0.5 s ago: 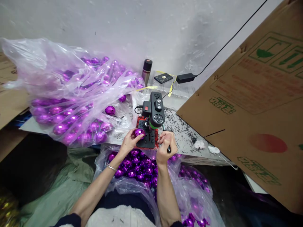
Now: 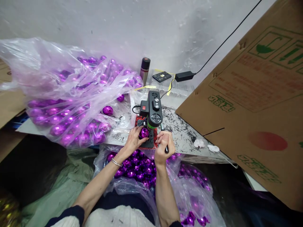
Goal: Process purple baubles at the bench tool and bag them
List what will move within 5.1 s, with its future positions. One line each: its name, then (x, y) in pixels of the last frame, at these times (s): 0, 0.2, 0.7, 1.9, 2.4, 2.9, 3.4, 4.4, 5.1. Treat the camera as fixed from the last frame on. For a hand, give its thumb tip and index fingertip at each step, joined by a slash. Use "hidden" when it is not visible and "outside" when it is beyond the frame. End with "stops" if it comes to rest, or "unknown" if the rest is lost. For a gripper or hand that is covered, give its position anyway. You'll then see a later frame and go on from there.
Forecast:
shiny purple bauble: (108, 111) (108, 111) (108, 111) (108, 111) (108, 111) (108, 111) (109, 113) (137, 132) (145, 132)
black drill press lever handle: (166, 146) (167, 146) (166, 146) (162, 148) (161, 148) (171, 142) (165, 147) stops
left hand: (146, 137)/(144, 126) (147, 139)/(145, 128) (149, 138)/(145, 128) (148, 139)/(145, 128) (148, 138)/(145, 128) (148, 141)/(145, 130) (115, 117)/(116, 113) (139, 131)/(134, 128) (146, 137)/(143, 127)
right hand: (165, 136)/(156, 143) (165, 136)/(156, 142) (165, 136)/(156, 143) (162, 142)/(154, 147) (162, 142)/(155, 147) (168, 132)/(159, 142) (165, 137)/(156, 145) stops

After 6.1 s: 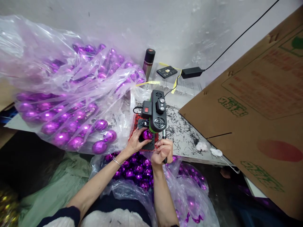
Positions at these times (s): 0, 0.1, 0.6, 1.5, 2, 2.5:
clear plastic bag of purple baubles: (73, 91) (73, 91) (73, 91) (75, 93) (82, 95) (85, 95)
black drill press lever handle: (165, 154) (165, 154) (163, 155) (167, 157) (174, 147) (173, 149)
left hand: (150, 140)/(147, 129) (149, 140)/(147, 129) (150, 139)/(148, 129) (122, 146)/(126, 139) (63, 130)/(46, 122) (45, 120)/(26, 122)
right hand: (166, 149)/(156, 152) (166, 149)/(156, 152) (164, 149)/(155, 152) (171, 143)/(160, 151) (166, 143)/(175, 135) (120, 132)/(120, 127)

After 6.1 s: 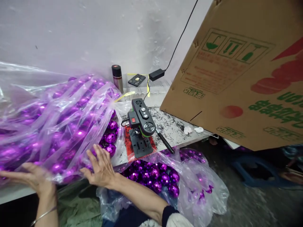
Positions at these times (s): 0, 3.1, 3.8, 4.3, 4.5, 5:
black drill press lever handle: (167, 145) (167, 145) (169, 146) (163, 152) stops
left hand: (35, 158)/outside (141, 144)/(134, 138) (146, 145)/(138, 137) stops
right hand: (78, 171)/(85, 151) (147, 183)/(139, 179) (157, 143)/(155, 140) (160, 144)/(155, 150) (160, 145)/(155, 150) (158, 146)/(154, 151)

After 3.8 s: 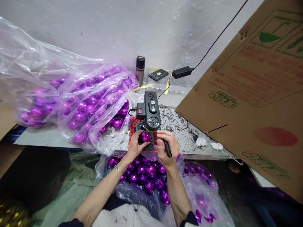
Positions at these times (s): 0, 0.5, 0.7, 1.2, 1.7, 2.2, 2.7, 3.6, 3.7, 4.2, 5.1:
shiny purple bauble: (146, 136) (147, 138) (147, 138) (148, 138) (141, 149) hidden hidden hidden hidden hidden hidden
shiny purple bauble: (118, 124) (118, 124) (118, 124) (118, 124) (118, 124) (118, 124) (125, 129) (137, 139) (139, 136) (143, 135) (146, 137)
black drill press lever handle: (167, 147) (162, 152) (162, 152) (161, 151) (167, 150) (165, 151) (164, 152) (164, 150) (164, 150) (163, 151) (162, 153)
left hand: (149, 141)/(143, 131) (148, 141)/(144, 132) (149, 141)/(144, 132) (149, 141)/(144, 132) (144, 155)/(137, 142) (139, 167)/(136, 167) (120, 130)/(125, 123) (138, 136)/(136, 136) (144, 134)/(139, 130) (147, 139)/(141, 130) (149, 140)/(144, 132)
right hand: (157, 140)/(155, 136) (161, 143)/(154, 148) (160, 144)/(154, 147) (158, 145)/(153, 148) (164, 134)/(157, 145) (162, 137)/(156, 146) (162, 137)/(155, 146) (161, 138)/(155, 145) (161, 138)/(154, 145) (160, 139)/(154, 146) (161, 141)/(154, 147)

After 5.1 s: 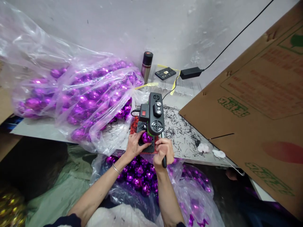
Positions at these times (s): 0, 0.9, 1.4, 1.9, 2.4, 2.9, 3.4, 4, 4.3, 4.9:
shiny purple bauble: hidden hidden hidden hidden hidden (123, 131) (125, 132) (143, 134) (144, 137) (148, 137)
black drill press lever handle: (164, 158) (163, 156) (173, 153) (166, 156) (166, 156) (165, 156) (167, 154) (171, 154) (170, 155) (165, 157)
left hand: (150, 141)/(145, 132) (151, 142)/(146, 131) (149, 148)/(146, 134) (124, 128)/(129, 123) (130, 123)/(132, 112) (125, 135)/(123, 123) (121, 127)/(125, 128) (145, 138)/(141, 128) (147, 142)/(144, 132) (149, 142)/(146, 131)
right hand: (163, 146)/(155, 151) (162, 148)/(154, 151) (170, 138)/(160, 147) (166, 143)/(157, 150) (165, 144)/(156, 151) (165, 143)/(156, 150) (166, 141)/(157, 149) (168, 139)/(159, 146) (166, 140)/(157, 145) (163, 145)/(155, 149)

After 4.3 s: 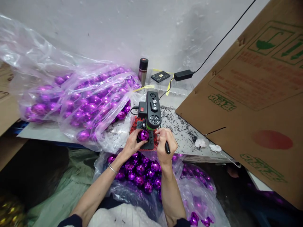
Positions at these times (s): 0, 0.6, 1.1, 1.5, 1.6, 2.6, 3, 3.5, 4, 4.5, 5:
shiny purple bauble: (144, 136) (147, 136) (147, 137) (147, 137) (147, 137) (144, 157) hidden hidden hidden hidden hidden
shiny purple bauble: hidden hidden hidden hidden hidden hidden hidden (121, 119) (139, 132) (146, 135) (146, 137)
black drill press lever handle: (167, 145) (163, 149) (161, 149) (161, 150) (161, 150) (164, 149) (163, 149) (163, 148) (167, 144) (166, 146) (161, 150)
left hand: (147, 140)/(143, 131) (149, 140)/(145, 130) (149, 141)/(145, 131) (149, 141)/(145, 130) (148, 141)/(145, 130) (145, 165)/(144, 149) (120, 120)/(125, 112) (116, 115)/(121, 113) (142, 133)/(138, 128) (149, 139)/(145, 129) (149, 139)/(145, 130)
right hand: (163, 132)/(155, 138) (160, 138)/(153, 143) (160, 141)/(154, 145) (160, 141)/(154, 145) (160, 141)/(153, 145) (163, 136)/(155, 144) (161, 136)/(154, 144) (162, 135)/(154, 143) (164, 130)/(157, 139) (162, 133)/(155, 140) (159, 141)/(153, 144)

